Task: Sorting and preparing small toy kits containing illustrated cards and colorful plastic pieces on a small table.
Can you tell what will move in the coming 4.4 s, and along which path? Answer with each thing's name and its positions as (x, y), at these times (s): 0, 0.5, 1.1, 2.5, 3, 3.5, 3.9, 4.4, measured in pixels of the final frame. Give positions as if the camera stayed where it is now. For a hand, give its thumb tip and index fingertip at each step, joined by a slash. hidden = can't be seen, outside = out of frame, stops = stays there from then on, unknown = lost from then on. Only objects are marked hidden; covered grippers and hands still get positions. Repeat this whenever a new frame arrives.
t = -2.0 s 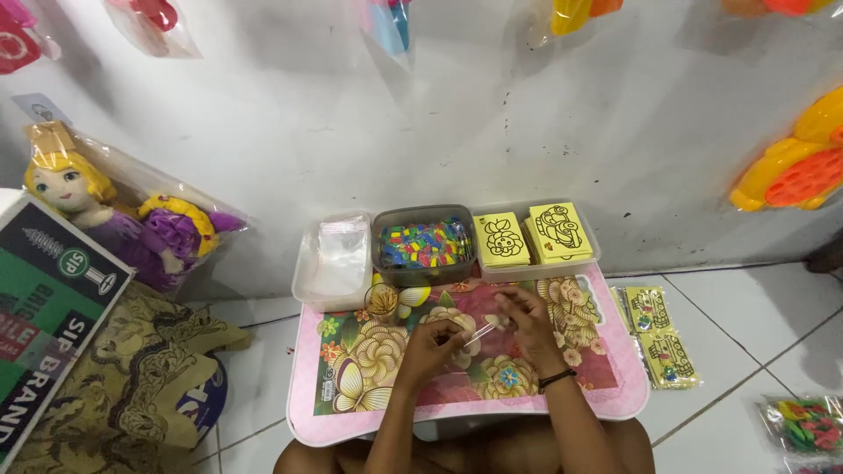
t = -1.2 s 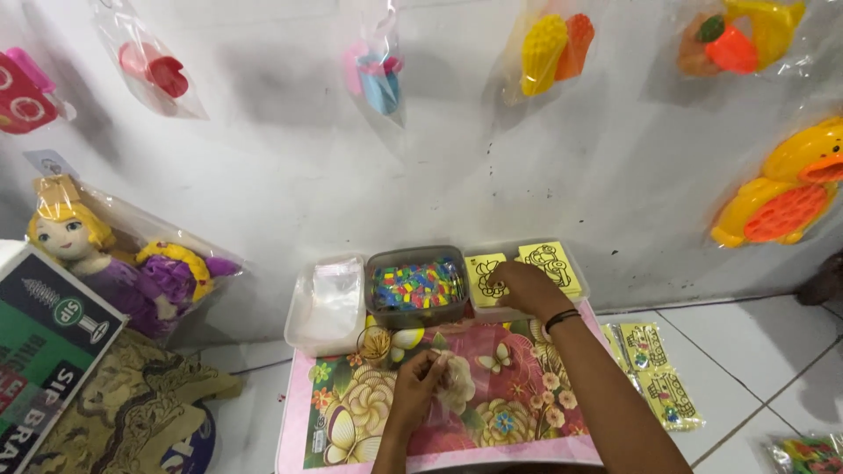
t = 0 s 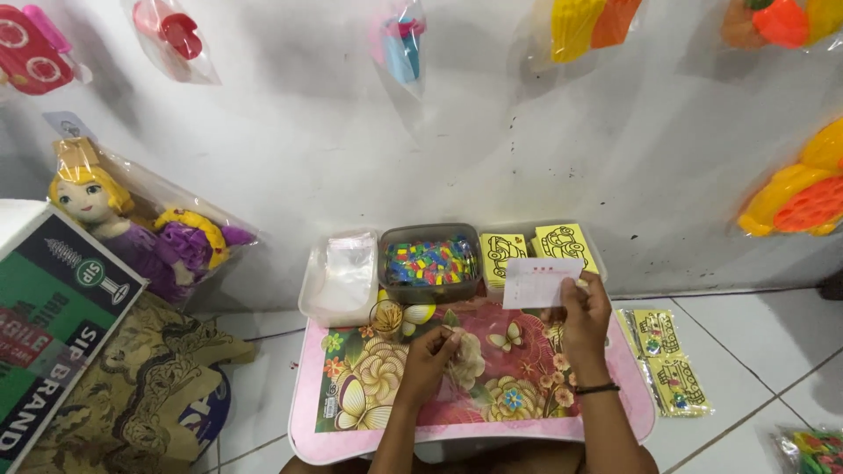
yellow flower picture card: (541, 283) (527, 306) (518, 310) (513, 329) (510, 341) (526, 332) (521, 326) (511, 331)
left hand: (456, 339)/(459, 346) (469, 350)/(469, 356) (466, 346)/(471, 358) (468, 348)/(474, 353) (470, 353)/(476, 357) (439, 328)/(472, 341) (422, 323)/(460, 332) (417, 321)/(441, 314)
right hand: (567, 284)/(570, 274) (546, 315)/(550, 305) (539, 318)/(546, 304) (533, 317)/(535, 300) (521, 338)/(527, 313) (542, 331)/(548, 307) (549, 338)/(542, 331) (516, 339)/(524, 334)

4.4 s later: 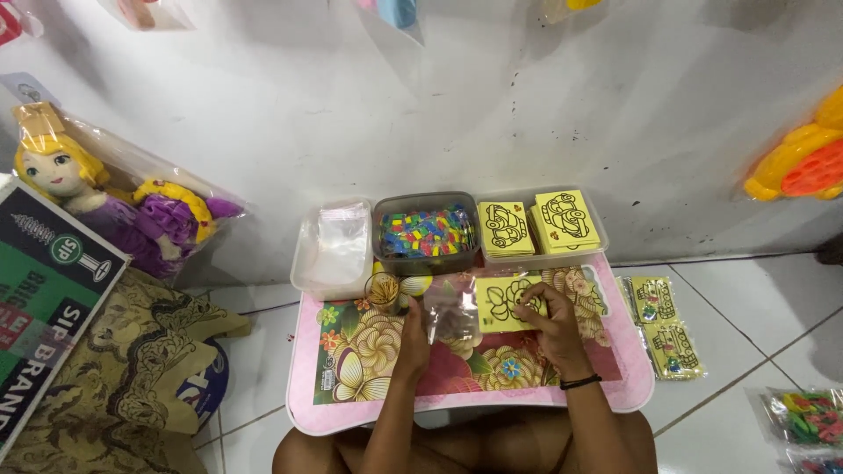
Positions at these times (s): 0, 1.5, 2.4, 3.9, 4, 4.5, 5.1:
clear plastic bag: (452, 313) (470, 310) (475, 315) (444, 300) (438, 303) (437, 301) (447, 295)
yellow flower picture card: (510, 303) (464, 311) (471, 316) (443, 301) (437, 303) (436, 301) (446, 295)
left hand: (411, 295)/(436, 285) (455, 320)/(454, 307) (468, 320)/(465, 324) (434, 306)/(440, 305) stops
right hand: (514, 310)/(522, 304) (500, 310)/(496, 298) (499, 314)/(501, 296) (467, 253)/(459, 242) (440, 253)/(422, 245) (396, 251)/(415, 260) (418, 238)/(410, 218)

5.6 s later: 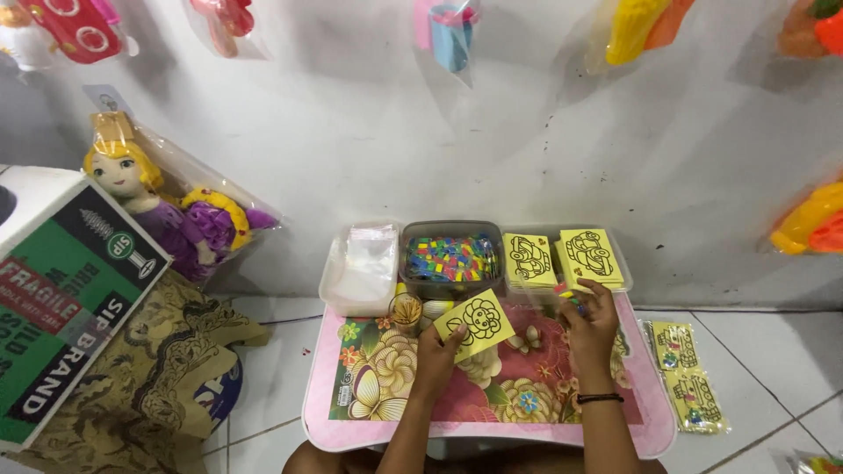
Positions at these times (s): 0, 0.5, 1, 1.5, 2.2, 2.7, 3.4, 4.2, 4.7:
clear plastic bag: (479, 323) (488, 336) (493, 345) (500, 353) stops
yellow flower picture card: (474, 325) (482, 339) (488, 346) (496, 355) stops
bunch of colorful plastic pieces: (569, 295) (536, 329) (515, 335) (518, 345) (501, 352) (498, 348) (490, 351) stops
left hand: (463, 329)/(466, 328) (471, 338)/(472, 338) (477, 347)/(478, 349) (485, 355)/(488, 354) (484, 352)/(482, 357) (491, 352)/(487, 357) stops
right hand: (562, 305)/(579, 281) (540, 331)/(541, 313) (520, 336)/(526, 334) (514, 353)/(524, 344) (513, 356)/(514, 346) (506, 352)/(513, 343) (505, 354)/(514, 352) (506, 351)/(508, 340) (504, 350)/(508, 344)

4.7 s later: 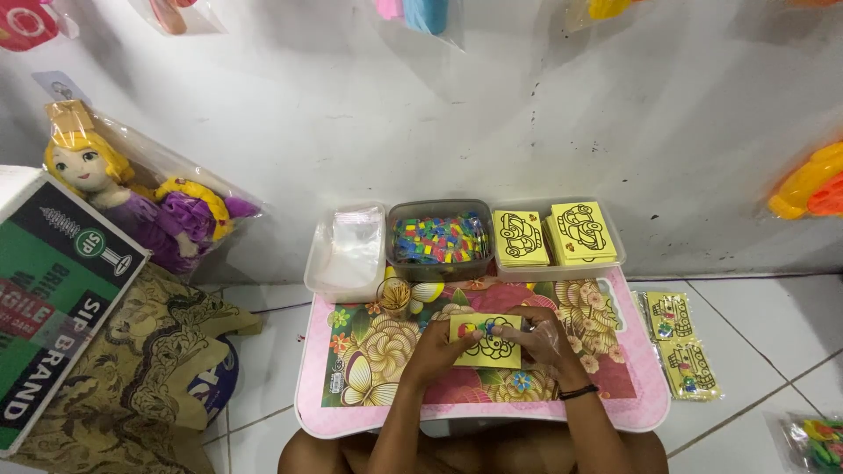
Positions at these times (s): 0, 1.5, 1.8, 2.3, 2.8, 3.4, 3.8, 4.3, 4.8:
clear plastic bag: (490, 340) (491, 336) (491, 336) (484, 324) (471, 321) (461, 330) (479, 295) (484, 296) (462, 318)
yellow flower picture card: (485, 340) (486, 336) (486, 336) (478, 325) (466, 322) (460, 331) (478, 295) (483, 297) (461, 319)
bunch of colorful plastic pieces: (479, 329) (480, 326) (479, 326) (470, 318) (456, 316) hidden hidden hidden (452, 314)
left hand: (477, 337)/(478, 337) (479, 331)/(470, 347) (479, 329)/(470, 346) (469, 322)/(471, 325) (460, 320)/(460, 322) (450, 316)/(453, 316) (449, 318)/(448, 308) (452, 321)/(449, 299) (457, 316)/(458, 323)
right hand: (493, 333)/(497, 326) (497, 328)/(498, 319) (495, 329)/(497, 326) (546, 313)/(539, 277) (548, 270)/(545, 251) (407, 289)/(390, 291) (398, 310)/(400, 310) (387, 317)/(393, 315) (447, 290)/(452, 286)

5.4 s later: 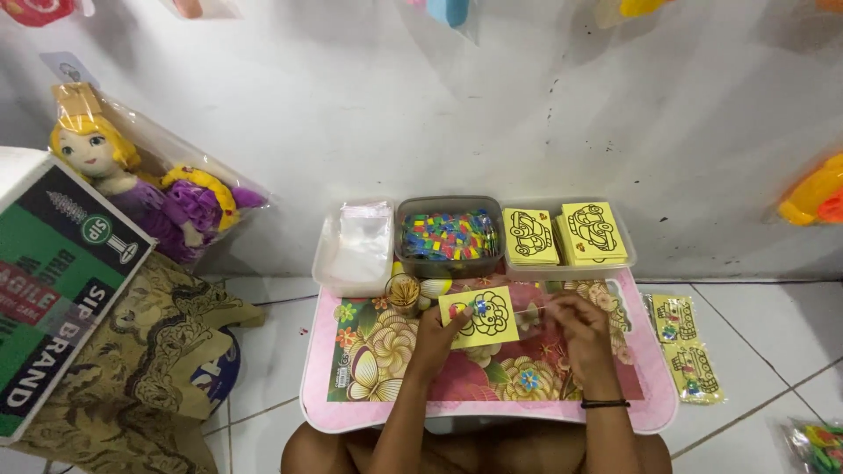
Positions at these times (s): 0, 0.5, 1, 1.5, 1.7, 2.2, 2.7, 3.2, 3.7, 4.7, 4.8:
clear plastic bag: (485, 316) (483, 311) (482, 309) (481, 307) (480, 305) (478, 307) (492, 302) (500, 339) stops
yellow flower picture card: (479, 317) (477, 312) (476, 310) (476, 308) (475, 306) (473, 308) (490, 303) (500, 345) stops
bunch of colorful plastic pieces: (469, 309) (467, 306) (466, 305) (464, 303) (463, 303) (464, 303) (485, 305) (510, 352) stops
wooden toothpick: (533, 308) (504, 308) (492, 308) hidden hidden hidden hidden hidden hidden hidden hidden
left hand: (468, 311)/(470, 312) (467, 308)/(470, 311) (477, 317)/(473, 314) (476, 313)/(470, 312) (477, 313)/(469, 311) (477, 313)/(473, 311) (479, 317)/(479, 317) (480, 321)/(470, 293) (475, 313)/(471, 289) (468, 309)/(471, 311) (468, 308)/(473, 311)
right hand: (552, 305)/(548, 303) (502, 318)/(505, 307) (512, 307)/(506, 302) (545, 292)/(513, 284) (553, 295)/(511, 287) (503, 320)/(494, 313) (534, 297)/(563, 278) (515, 303)/(538, 277) (513, 307)/(508, 292) (511, 303)/(507, 313) (514, 302)/(510, 313)

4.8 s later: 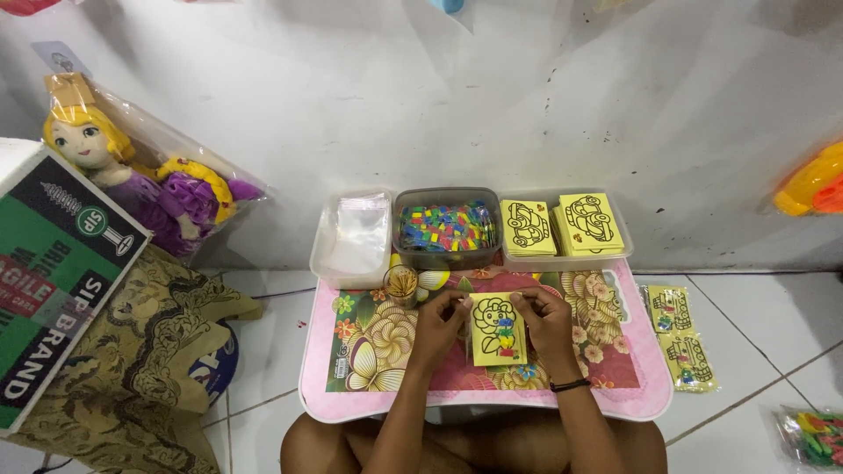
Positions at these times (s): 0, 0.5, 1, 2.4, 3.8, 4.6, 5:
clear plastic bag: (498, 329) (491, 317) (526, 305) (700, 338) (686, 345) stops
yellow flower picture card: (498, 329) (491, 317) (526, 305) (700, 338) (686, 345) stops
bunch of colorful plastic pieces: (506, 337) (499, 323) (535, 314) (707, 347) hidden (675, 347) hidden
left hand: (468, 299)/(473, 302) (464, 295)/(465, 312) (462, 297)/(473, 312) (473, 298)/(481, 309) (472, 294)/(482, 305) (446, 290)/(455, 301) (450, 300)/(449, 316)
right hand: (513, 293)/(509, 304) (508, 301)/(508, 284) (544, 298)/(543, 289) (721, 340)/(729, 332) (689, 295)/(688, 290) (514, 256)/(511, 251) (396, 275)/(384, 244)

